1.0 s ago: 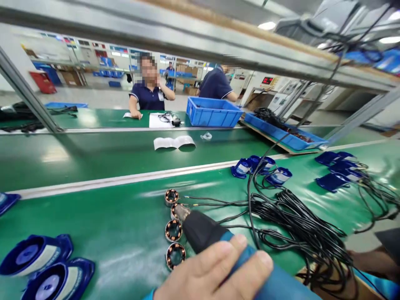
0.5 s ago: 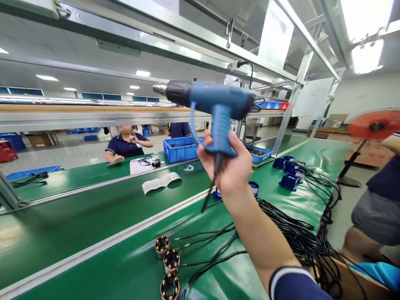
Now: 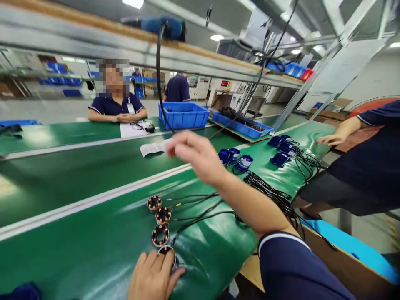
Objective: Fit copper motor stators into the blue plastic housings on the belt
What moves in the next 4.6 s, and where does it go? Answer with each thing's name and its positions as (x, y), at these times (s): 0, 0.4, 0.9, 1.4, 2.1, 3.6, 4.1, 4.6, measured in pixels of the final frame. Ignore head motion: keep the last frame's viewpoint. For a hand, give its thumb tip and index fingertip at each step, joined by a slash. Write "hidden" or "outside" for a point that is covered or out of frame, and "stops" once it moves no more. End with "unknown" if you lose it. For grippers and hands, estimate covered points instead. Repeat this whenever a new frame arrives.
copper stator with black cable: (163, 216) (163, 216) (163, 216) (163, 216) (163, 216) hidden (160, 223) (156, 227)
copper stator with black cable: (161, 236) (161, 236) (161, 236) (161, 236) (159, 236) (154, 251) stops
copper stator with black cable: (151, 261) (143, 259) (149, 289) (149, 283) (155, 274) stops
right hand: (178, 141)/(172, 142) (169, 235)/(164, 241) (173, 274)/(172, 280) (174, 248)/(174, 255) (172, 234)/(173, 237) (176, 201)/(177, 216) (174, 230)/(175, 219) (172, 192)/(169, 196)

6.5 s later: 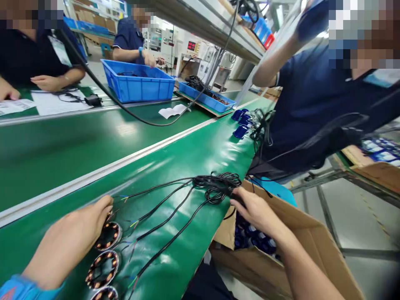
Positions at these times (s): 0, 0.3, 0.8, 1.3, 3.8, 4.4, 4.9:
copper stator with black cable: (107, 213) (105, 216) (147, 160) stops
copper stator with black cable: (107, 236) (107, 236) (107, 236) (107, 236) (107, 236) (107, 230) (117, 209)
blue plastic housing: hidden hidden hidden (10, 282) (137, 179) (144, 167) (144, 167)
blue plastic housing: hidden hidden hidden hidden hidden (36, 263) (107, 221)
right hand: (233, 196)/(232, 192) (226, 163)/(223, 161) (159, 186)/(154, 176) (141, 202)/(127, 186) (138, 196)/(127, 177) (112, 244)/(97, 223) (119, 226)/(113, 198)

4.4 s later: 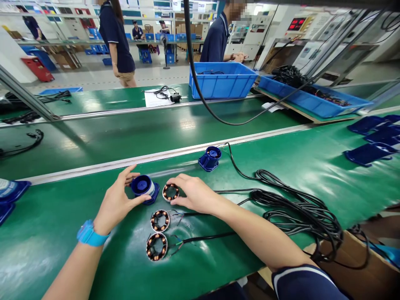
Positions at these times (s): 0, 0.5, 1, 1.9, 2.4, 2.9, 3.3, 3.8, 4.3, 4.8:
copper stator with black cable: (171, 193) (180, 181) (180, 188) (202, 167) stops
copper stator with black cable: (160, 221) (160, 221) (160, 221) (160, 221) (169, 212) (168, 204) (174, 206) (183, 195) (182, 186) (182, 186)
copper stator with black cable: (157, 247) (157, 247) (157, 247) (157, 247) (157, 247) (157, 247) (157, 247) (157, 247) (160, 245) (160, 239)
blue plastic housing: (144, 188) (177, 185) (178, 192) (200, 172) stops
blue plastic housing: (12, 190) (12, 190) (12, 190) (92, 202) (124, 208) (166, 211) (173, 211) (181, 200) (182, 192) (182, 192)
blue plastic housing: (5, 212) (5, 212) (5, 212) (5, 212) (5, 212) (5, 212) (5, 212) (5, 212) (106, 260) (154, 264)
left hand: (151, 194)/(135, 165) (186, 197)/(170, 157) (186, 203)/(170, 160) unknown
right hand: (172, 203)/(167, 184) (179, 194)/(179, 172) (181, 199)/(177, 177) (185, 200)/(180, 187) (171, 227)/(170, 220) (170, 218)/(171, 211) (171, 227)/(171, 200) (179, 205)/(179, 187) (156, 275)/(157, 234) (165, 264)/(159, 227)

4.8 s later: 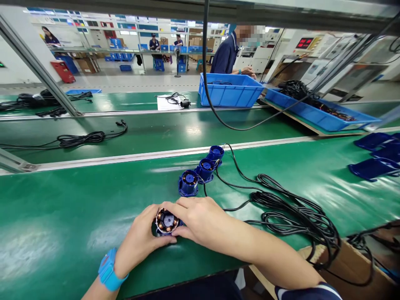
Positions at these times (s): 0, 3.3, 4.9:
copper stator with black cable: (167, 220) (330, 154) hidden
blue plastic housing: (166, 227) (326, 157) hidden
left hand: (177, 237)/(168, 214) (278, 195)/(255, 161) (144, 167)/(146, 163)
right hand: (171, 239)/(167, 209) (365, 178)/(395, 172) (142, 135)/(142, 134)

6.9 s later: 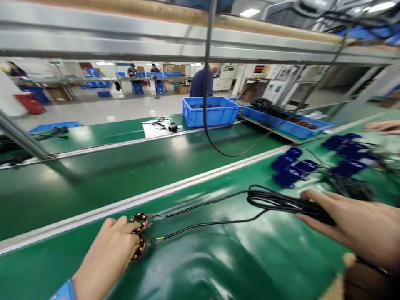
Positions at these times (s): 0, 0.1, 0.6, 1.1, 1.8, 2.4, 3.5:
copper stator with black cable: (139, 222) (166, 231) (196, 238) (191, 231) (188, 231) (190, 230) (192, 232)
copper stator with black cable: (137, 247) (169, 256) (195, 264) (193, 262) (193, 262) (193, 262) (193, 257)
left hand: (139, 241)/(134, 257) (166, 246)/(163, 265) (195, 257)/(198, 254) (172, 261)/(184, 261) (203, 280)/(191, 247) (195, 246)/(199, 241) (200, 261)/(199, 252)
right hand: (305, 217)/(315, 199) (316, 213)/(324, 198) (250, 250)/(241, 236) (191, 237)/(188, 237) (183, 222)/(181, 225) (199, 222)/(203, 231) (215, 230)/(213, 234)

